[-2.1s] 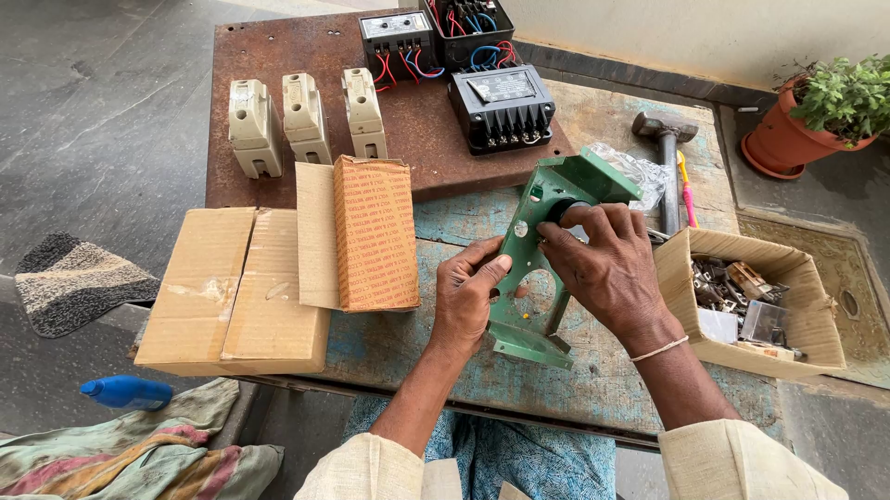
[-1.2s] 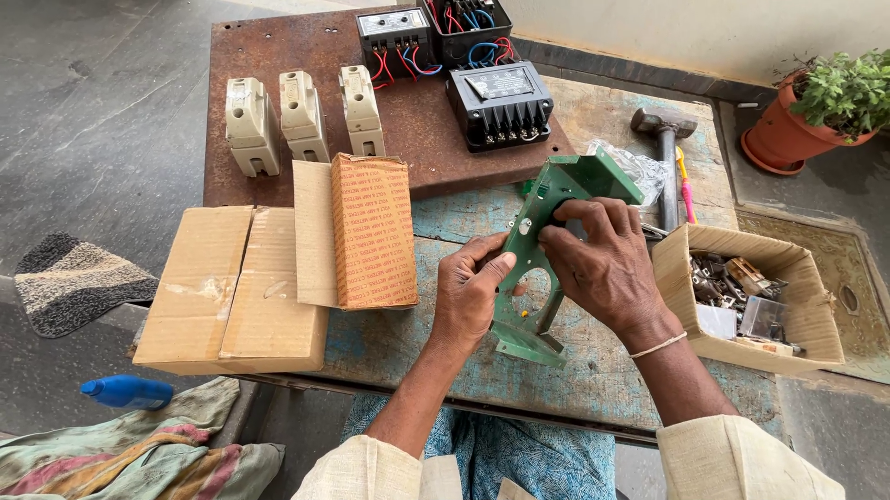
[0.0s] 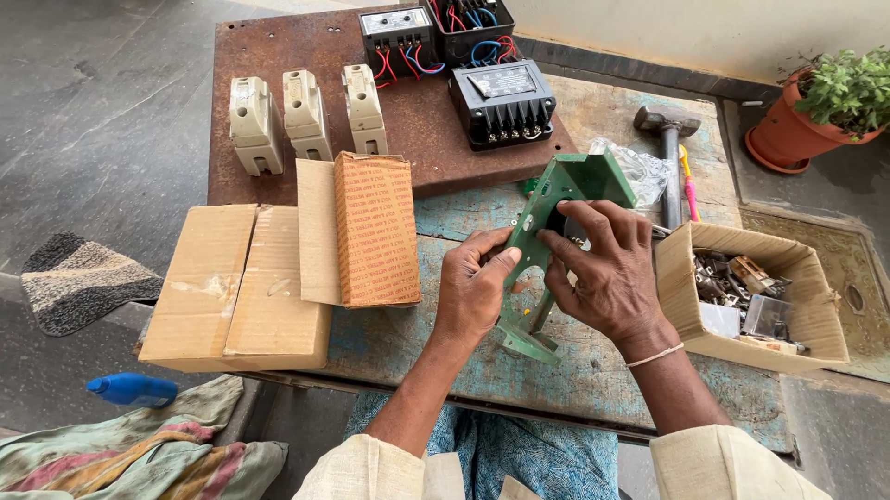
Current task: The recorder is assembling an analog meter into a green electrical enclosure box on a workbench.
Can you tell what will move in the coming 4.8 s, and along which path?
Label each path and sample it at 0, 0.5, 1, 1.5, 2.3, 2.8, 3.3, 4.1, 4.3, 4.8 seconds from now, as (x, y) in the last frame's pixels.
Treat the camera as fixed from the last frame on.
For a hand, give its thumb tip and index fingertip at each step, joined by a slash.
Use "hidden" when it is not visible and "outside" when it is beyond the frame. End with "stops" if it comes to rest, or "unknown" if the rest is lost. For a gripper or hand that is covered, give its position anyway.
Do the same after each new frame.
green metal enclosure: (547, 256) (541, 256) (547, 256) (544, 255) (545, 258) (537, 262) (561, 286) (565, 328) (569, 328) (575, 323)
analog meter with round black back: (560, 218) (561, 222) (562, 222) (558, 221) hidden hidden (569, 259) (543, 279) (541, 285) (539, 285)
left hand: (516, 250)/(524, 232) (513, 250)/(519, 232) (518, 251)/(520, 230) (519, 250)/(523, 230) (523, 247)/(524, 233) (519, 247)/(522, 236) (522, 275)/(530, 265) (513, 272)/(492, 219) (495, 275)/(494, 252) (489, 290)/(494, 251)
right hand: (555, 261)/(543, 239) (560, 258)/(554, 235) (546, 252)/(545, 238) (547, 248)/(546, 239) (544, 253)/(546, 238) (530, 249)/(537, 240) (594, 226)/(604, 206) (545, 239)/(538, 213) (553, 187)/(547, 183) (523, 222)/(525, 220)

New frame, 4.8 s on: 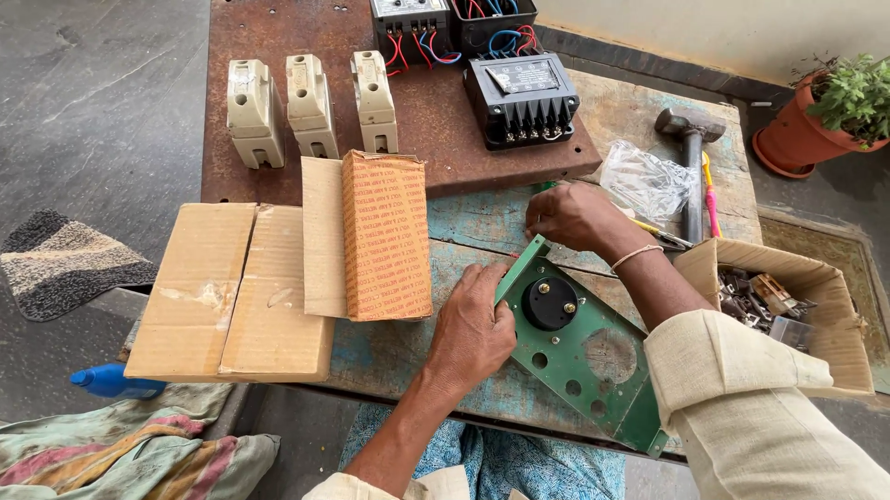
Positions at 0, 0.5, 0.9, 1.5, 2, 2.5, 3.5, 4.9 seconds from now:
left hand: (497, 305)/(503, 265) (518, 288)/(514, 252) (515, 285)/(515, 250) (506, 266)/(519, 256) (508, 272)/(518, 259) (507, 276)/(511, 258) stops
right hand: (531, 232)/(533, 228) (563, 248)/(562, 251) (532, 278)/(534, 275) (522, 315)/(517, 302) (576, 238)/(572, 231) (547, 234)/(551, 233) (517, 311)/(513, 296) (518, 326)/(514, 309)

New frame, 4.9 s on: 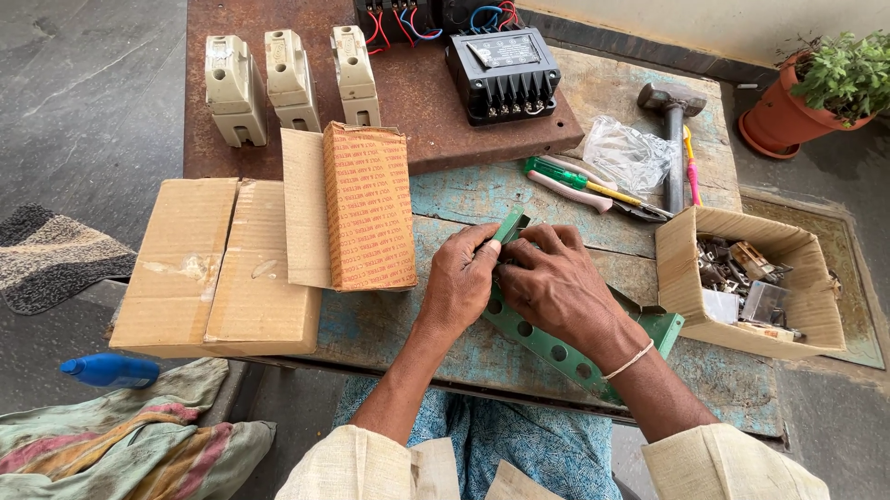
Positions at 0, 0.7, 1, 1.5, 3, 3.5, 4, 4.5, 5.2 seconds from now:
right hand: (506, 296)/(503, 279) (506, 290)/(502, 273) (499, 291)/(502, 264) (504, 289)/(500, 271) (506, 288)/(499, 265) stops

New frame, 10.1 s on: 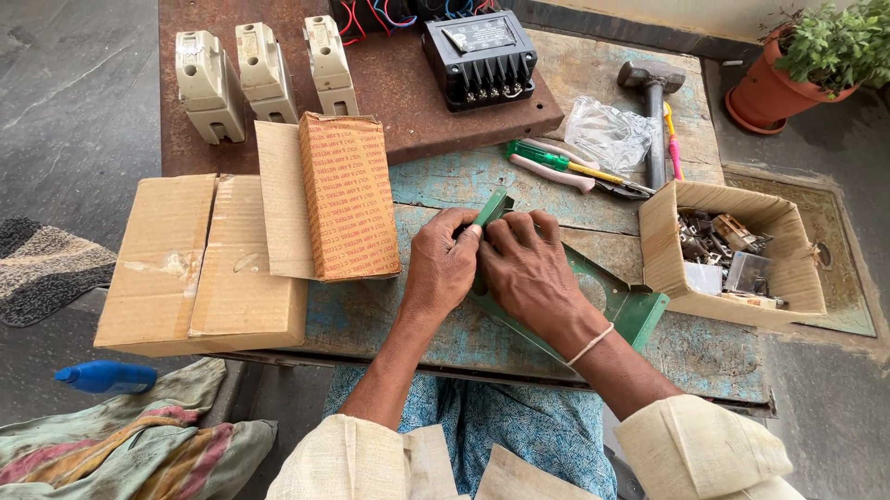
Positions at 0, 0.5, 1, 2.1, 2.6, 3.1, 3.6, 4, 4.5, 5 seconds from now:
green metal enclosure: (559, 292) (552, 244) (553, 244) (562, 252) (568, 228) (566, 229) (573, 230) (573, 229) (580, 232) (584, 234)
analog meter with round black back: hidden (505, 229) (506, 229) (515, 232) (515, 226) (513, 229) (520, 229) (511, 230) (517, 228) (525, 228)
left hand: (475, 225)/(484, 216) (474, 231)/(464, 237) (472, 233)/(462, 235) (480, 253)/(468, 246) (482, 278)/(472, 273) (479, 283)/(474, 273) (483, 282)/(477, 272) (482, 285)/(497, 255) (484, 280)/(472, 280) (480, 276)/(468, 280)
right hand: (487, 266)/(483, 241) (534, 261)/(537, 241) (525, 257)/(536, 253) (533, 202)/(545, 216) (545, 199)/(551, 206) (544, 197)/(549, 207) (503, 224)/(525, 214) (490, 228)/(500, 212) (487, 223)/(501, 211) (495, 219)/(507, 213)

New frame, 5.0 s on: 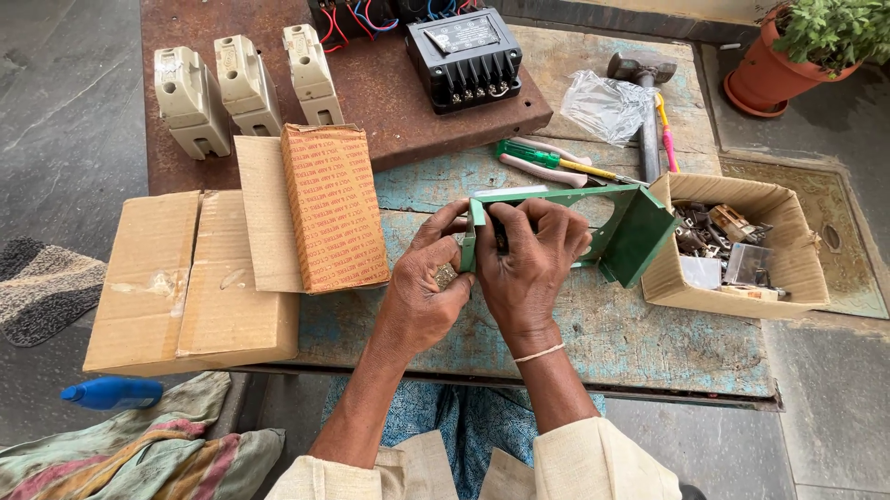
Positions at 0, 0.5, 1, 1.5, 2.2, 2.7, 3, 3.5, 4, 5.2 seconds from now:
green metal enclosure: (570, 232) (550, 226) (542, 226) (527, 255) stops
analog meter with round black back: (503, 229) (494, 215) (497, 212) (500, 269) (473, 268) stops
orange printed cardboard box: (324, 210) (324, 210) (324, 210) (324, 210) (324, 210) (324, 210) (324, 210) (375, 173) (411, 175) (430, 177)
left hand: (471, 278)/(457, 282) (453, 252)/(454, 251) (448, 276)/(449, 225) (505, 315)/(493, 220) (482, 310)/(472, 216) (471, 298)/(466, 217) (414, 243)/(381, 194) (420, 260)/(408, 176) (444, 231)/(411, 163) (424, 269)/(437, 236)
right hand: (482, 219)/(494, 212) (538, 205)/(557, 181) (544, 242)/(566, 219) (536, 317)/(542, 266) (495, 316)/(506, 246) (475, 298)/(509, 236) (469, 292)/(484, 231) (455, 255)/(449, 221) (447, 202)/(473, 167) (426, 196)/(445, 171)

